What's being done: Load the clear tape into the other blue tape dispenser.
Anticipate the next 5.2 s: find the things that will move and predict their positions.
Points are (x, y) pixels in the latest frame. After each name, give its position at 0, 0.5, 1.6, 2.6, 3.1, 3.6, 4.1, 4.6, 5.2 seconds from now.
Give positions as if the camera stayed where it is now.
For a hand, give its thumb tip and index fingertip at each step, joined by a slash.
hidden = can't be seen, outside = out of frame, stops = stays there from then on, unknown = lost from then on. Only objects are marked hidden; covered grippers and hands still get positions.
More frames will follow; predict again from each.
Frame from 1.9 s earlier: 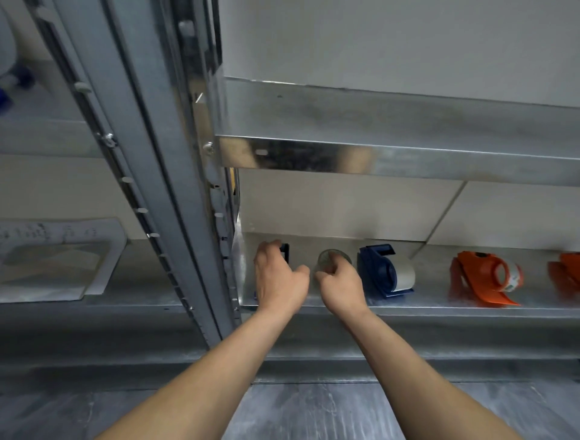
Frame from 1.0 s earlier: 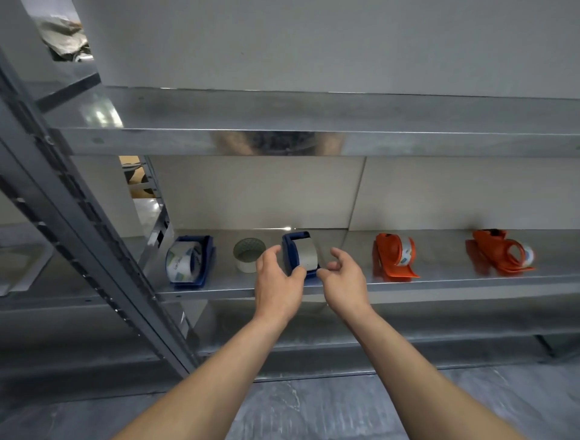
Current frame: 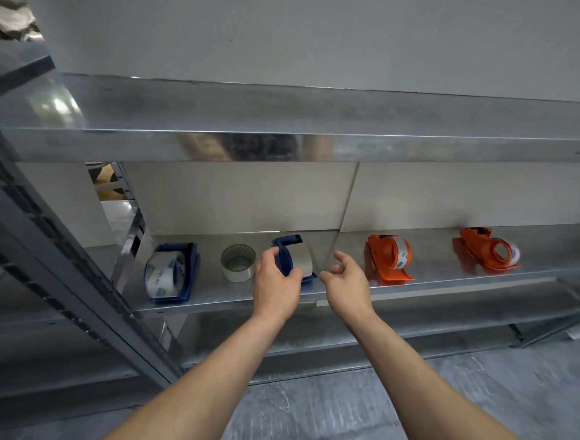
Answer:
blue tape dispenser: (292, 258) (295, 259) (298, 276) (296, 268) (295, 273) (296, 271) (295, 272) (297, 270) (294, 267)
empty cardboard tape core: (300, 259) (299, 258) (303, 255) (298, 235) (300, 246) (300, 239) (299, 246) (300, 245) (335, 262)
left hand: (297, 267)/(277, 244) (301, 257)/(280, 244) (299, 254)/(304, 248) (293, 220)/(294, 219) (298, 232)/(299, 234) (294, 218)/(295, 229) (299, 226)/(297, 233) stops
right hand: (325, 271)/(337, 248) (332, 261)/(331, 243) (325, 285)/(309, 276) (319, 291)/(311, 299) (315, 291)/(306, 286) (318, 293)/(307, 290) (315, 288)/(305, 284) (305, 242)/(319, 249) (339, 271)/(328, 267)

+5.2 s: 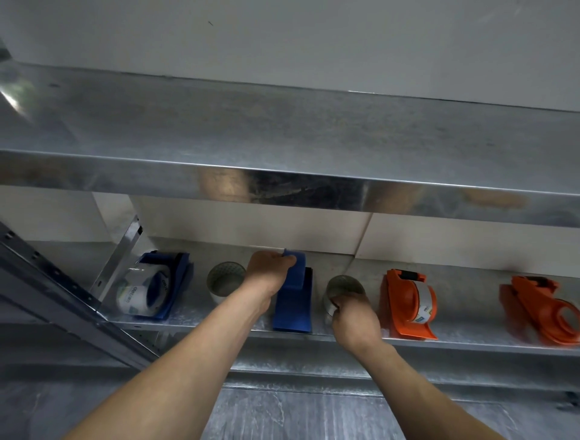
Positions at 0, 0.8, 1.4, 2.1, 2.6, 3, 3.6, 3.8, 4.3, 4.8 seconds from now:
left hand: (293, 258)/(292, 265) (284, 262)/(285, 267) (291, 262)/(279, 252) (448, 326)/(424, 305) outside outside outside outside outside outside
right hand: (341, 312)/(331, 304) (330, 300)/(325, 287) (362, 280)/(345, 279) (563, 360)/(515, 354) outside outside outside outside outside outside

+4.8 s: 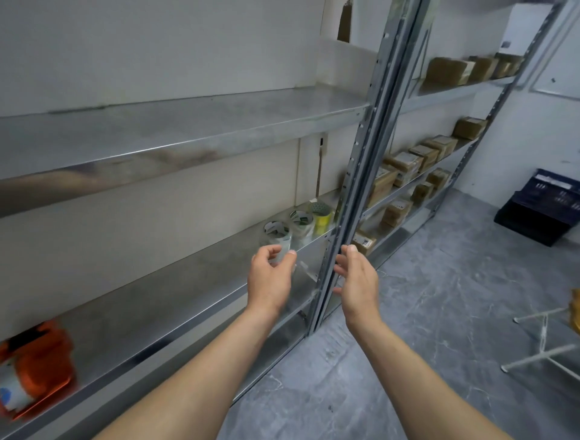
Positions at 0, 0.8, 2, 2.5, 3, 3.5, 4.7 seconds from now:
clear tape roll: (276, 237) (273, 234) (215, 243) (179, 280) (137, 369) outside hidden
left hand: (292, 250)/(283, 246) (261, 207)/(254, 209) (222, 235)/(226, 231) (205, 298)/(193, 281) (144, 374)/(139, 360) outside unknown
right hand: (350, 245)/(333, 254) (276, 219)/(274, 212) (231, 217)/(226, 222) (217, 293)/(204, 290) (158, 373)/(172, 380) outside unknown

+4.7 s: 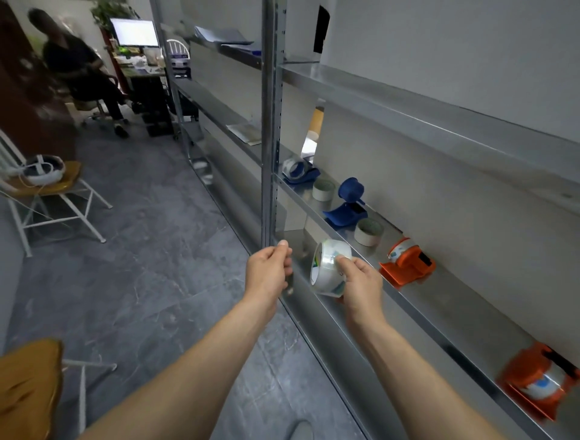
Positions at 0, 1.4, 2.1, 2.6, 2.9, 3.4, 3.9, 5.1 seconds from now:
blue tape dispenser: (348, 205) (348, 205) (344, 212) (337, 213) (338, 214) (347, 221) stops
clear tape roll: (331, 269) (356, 189) (353, 193) (348, 183) (348, 186) (341, 203) stops
left hand: (284, 242)/(294, 252) (343, 141)/(345, 158) (352, 171)/(352, 181) (354, 173)/(357, 180) (353, 175)/(357, 180) (343, 199)/(344, 202) (349, 191)/(343, 201) (348, 194)/(345, 199)
right hand: (336, 260)/(333, 267) (366, 183)/(361, 183) (360, 187)/(361, 189) (359, 176)/(349, 178) (360, 183)/(349, 183) (345, 203)/(336, 203) (351, 197)/(341, 203) (354, 192)/(343, 194)

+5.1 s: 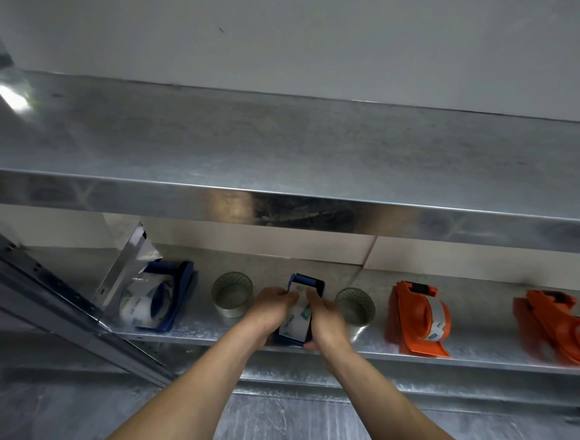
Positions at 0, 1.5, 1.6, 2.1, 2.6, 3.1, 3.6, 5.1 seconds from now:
blue tape dispenser: (300, 308) (310, 285) (314, 292) (310, 304) (317, 308) (316, 309) (318, 308) (320, 305)
clear tape roll: (298, 312) (278, 294) (276, 298) (290, 289) (288, 306) stops
left hand: (296, 291)/(301, 302) (264, 259)/(270, 273) (266, 258)/(275, 271) (297, 264)/(293, 274) (283, 241)/(283, 254) (280, 246)/(284, 258) (284, 244)/(288, 256) (279, 246)/(282, 251)
right hand: (310, 288)/(301, 304) (314, 298)/(312, 294) (308, 316)/(301, 292) (308, 339)/(299, 307) (316, 343)/(310, 317) (313, 346)/(309, 318) (317, 346)/(312, 317) (316, 339)/(312, 313)

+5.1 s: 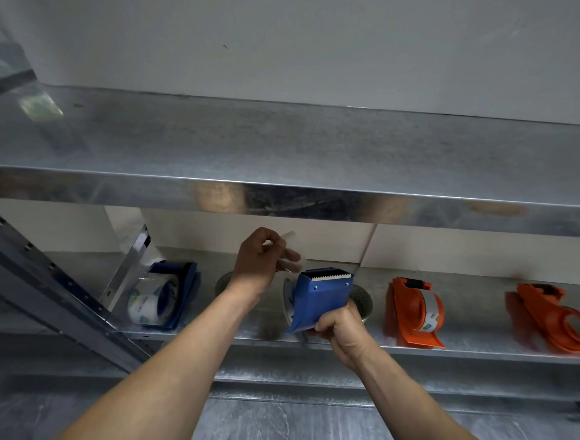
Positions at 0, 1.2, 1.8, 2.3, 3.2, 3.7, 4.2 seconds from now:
blue tape dispenser: (319, 298) (303, 306) (318, 294) (305, 293) (300, 295) (297, 294) (299, 298)
left hand: (279, 243)/(282, 247) (286, 240)/(288, 244) (285, 229)/(291, 241) (279, 221)/(291, 238) (287, 220)/(298, 239) (282, 215)/(292, 236) (289, 214)/(297, 231)
right hand: (316, 329)/(312, 308) (308, 334)/(302, 302) (315, 324)/(313, 304) (307, 324)/(302, 293) (306, 324)/(302, 294) (301, 324)/(296, 294) (305, 326)/(300, 300)

